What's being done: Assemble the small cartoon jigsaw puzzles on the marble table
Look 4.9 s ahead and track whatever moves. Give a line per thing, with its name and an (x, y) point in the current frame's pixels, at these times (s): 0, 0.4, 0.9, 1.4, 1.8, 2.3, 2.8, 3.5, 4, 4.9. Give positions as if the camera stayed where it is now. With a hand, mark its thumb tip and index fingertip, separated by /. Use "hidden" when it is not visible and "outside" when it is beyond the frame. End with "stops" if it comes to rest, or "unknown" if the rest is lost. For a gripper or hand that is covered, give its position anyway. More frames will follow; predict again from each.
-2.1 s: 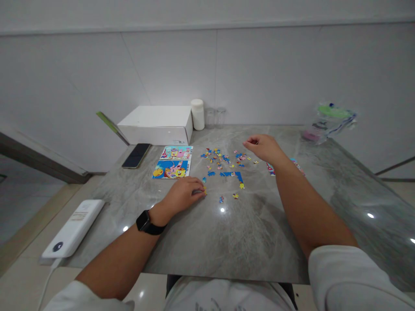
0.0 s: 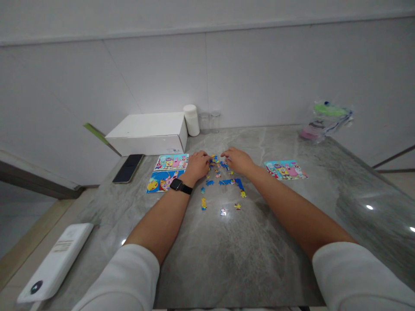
blue puzzle piece: hidden hidden hidden (216, 156) (220, 156) (212, 168) (212, 170) (214, 172) (215, 181) (216, 182)
left hand: (208, 162)/(212, 160) (208, 161)/(211, 160) (213, 161)/(213, 157) (210, 151)/(209, 151) (197, 137)/(196, 134) (209, 172)/(207, 173) (212, 172)/(211, 174) (213, 175)/(212, 177) (215, 185)/(215, 184) (217, 189)/(219, 187)
right hand: (226, 160)/(221, 157) (225, 158)/(222, 160) (217, 158)/(217, 156) (217, 157)/(216, 157) (220, 159)/(221, 157) (211, 172)/(213, 172) (212, 171)/(213, 171) (216, 172)/(216, 175) (218, 180)/(218, 182) (218, 180)/(216, 181)

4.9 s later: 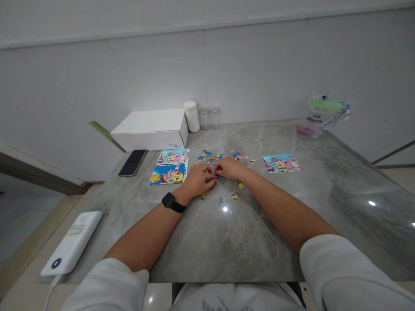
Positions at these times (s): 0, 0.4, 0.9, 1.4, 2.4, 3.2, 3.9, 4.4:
left hand: (216, 181)/(217, 179) (215, 181)/(218, 179) (208, 175)/(209, 172) (211, 177)/(211, 174) (213, 177)/(214, 175) (213, 177)/(215, 177) (202, 169)/(208, 167) (196, 169)/(204, 166)
right hand: (217, 173)/(216, 174) (218, 172)/(216, 173) (219, 173)/(217, 173) (219, 175)/(217, 174) (219, 175)/(217, 174) (219, 175)/(216, 174) (222, 166)/(219, 167) (228, 157)/(227, 157)

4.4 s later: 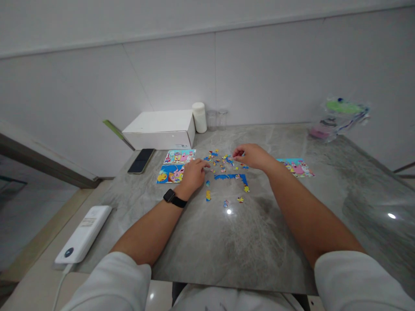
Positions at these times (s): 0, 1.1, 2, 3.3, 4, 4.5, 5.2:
blue puzzle piece: hidden hidden (216, 153) (219, 151) (220, 160) (218, 164) (216, 167)
left hand: (202, 169)/(210, 167) (202, 171)/(211, 168) (201, 164)/(207, 162) (204, 164)/(210, 161) (217, 163)/(217, 164) (215, 164)/(214, 167) (216, 172)/(219, 165)
right hand: (235, 159)/(233, 159) (229, 168)/(222, 170) (222, 153)/(218, 153) (219, 157)/(218, 153) (220, 161)/(224, 160) (218, 166)/(220, 167) (219, 169)/(219, 171)

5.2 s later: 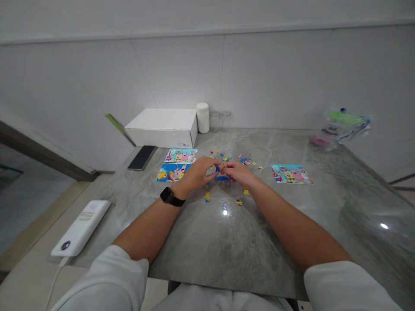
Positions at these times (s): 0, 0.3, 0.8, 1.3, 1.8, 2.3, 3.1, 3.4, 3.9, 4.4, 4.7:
blue puzzle piece: (217, 168) (212, 172) (213, 178) stops
left hand: (217, 173)/(220, 167) (211, 176)/(215, 173) (212, 180)/(215, 179) (211, 178)/(214, 177) (213, 180)/(215, 180) (212, 178)/(215, 179) (205, 186)/(206, 183) (209, 184)/(210, 181) stops
right hand: (220, 171)/(220, 172) (227, 164)/(227, 165) (231, 163)/(231, 164) (239, 165)/(238, 165) (243, 182)/(242, 178) (242, 179)/(240, 177) (242, 168)/(242, 169) stops

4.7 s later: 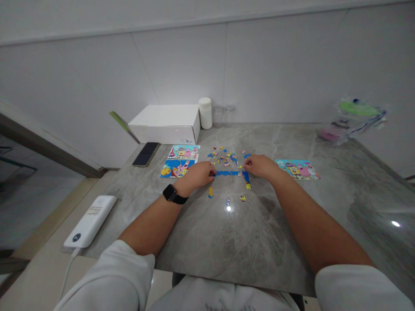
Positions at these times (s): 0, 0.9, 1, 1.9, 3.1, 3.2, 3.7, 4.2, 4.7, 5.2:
yellow puzzle piece: hidden hidden hidden hidden (227, 156) (226, 155) (235, 149) (252, 164) (250, 192) (248, 194)
left hand: (212, 178)/(215, 177) (210, 194)/(211, 189) (211, 193)/(212, 189) (204, 159)/(206, 156) (224, 155)/(224, 156) (223, 156)/(224, 156) (237, 149)/(230, 152) (240, 179)/(239, 176) (243, 210)/(245, 202) (244, 212)/(246, 199)
right hand: (245, 167)/(246, 168) (245, 167)/(245, 168) (245, 166)/(246, 168) (251, 156)/(250, 156) (241, 161)/(234, 158) (242, 160)/(235, 158) (240, 149)/(236, 145) (253, 166)/(253, 166) (252, 192)/(250, 192) (250, 194)/(247, 193)

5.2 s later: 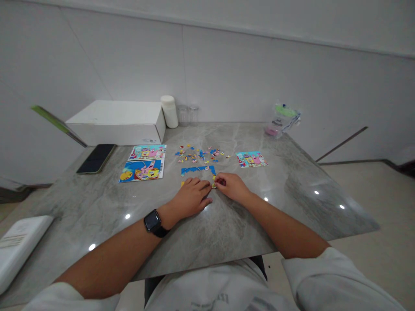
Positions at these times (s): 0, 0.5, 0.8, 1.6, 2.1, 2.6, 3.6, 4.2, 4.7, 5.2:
left hand: (212, 201)/(213, 190) (213, 200)/(215, 189) (213, 200)/(215, 189) (215, 199)/(216, 187) (216, 199)/(217, 187) (216, 199)/(216, 187) (216, 200)/(217, 186) (201, 167)/(206, 163) (207, 167)/(214, 168) (206, 167)/(214, 167)

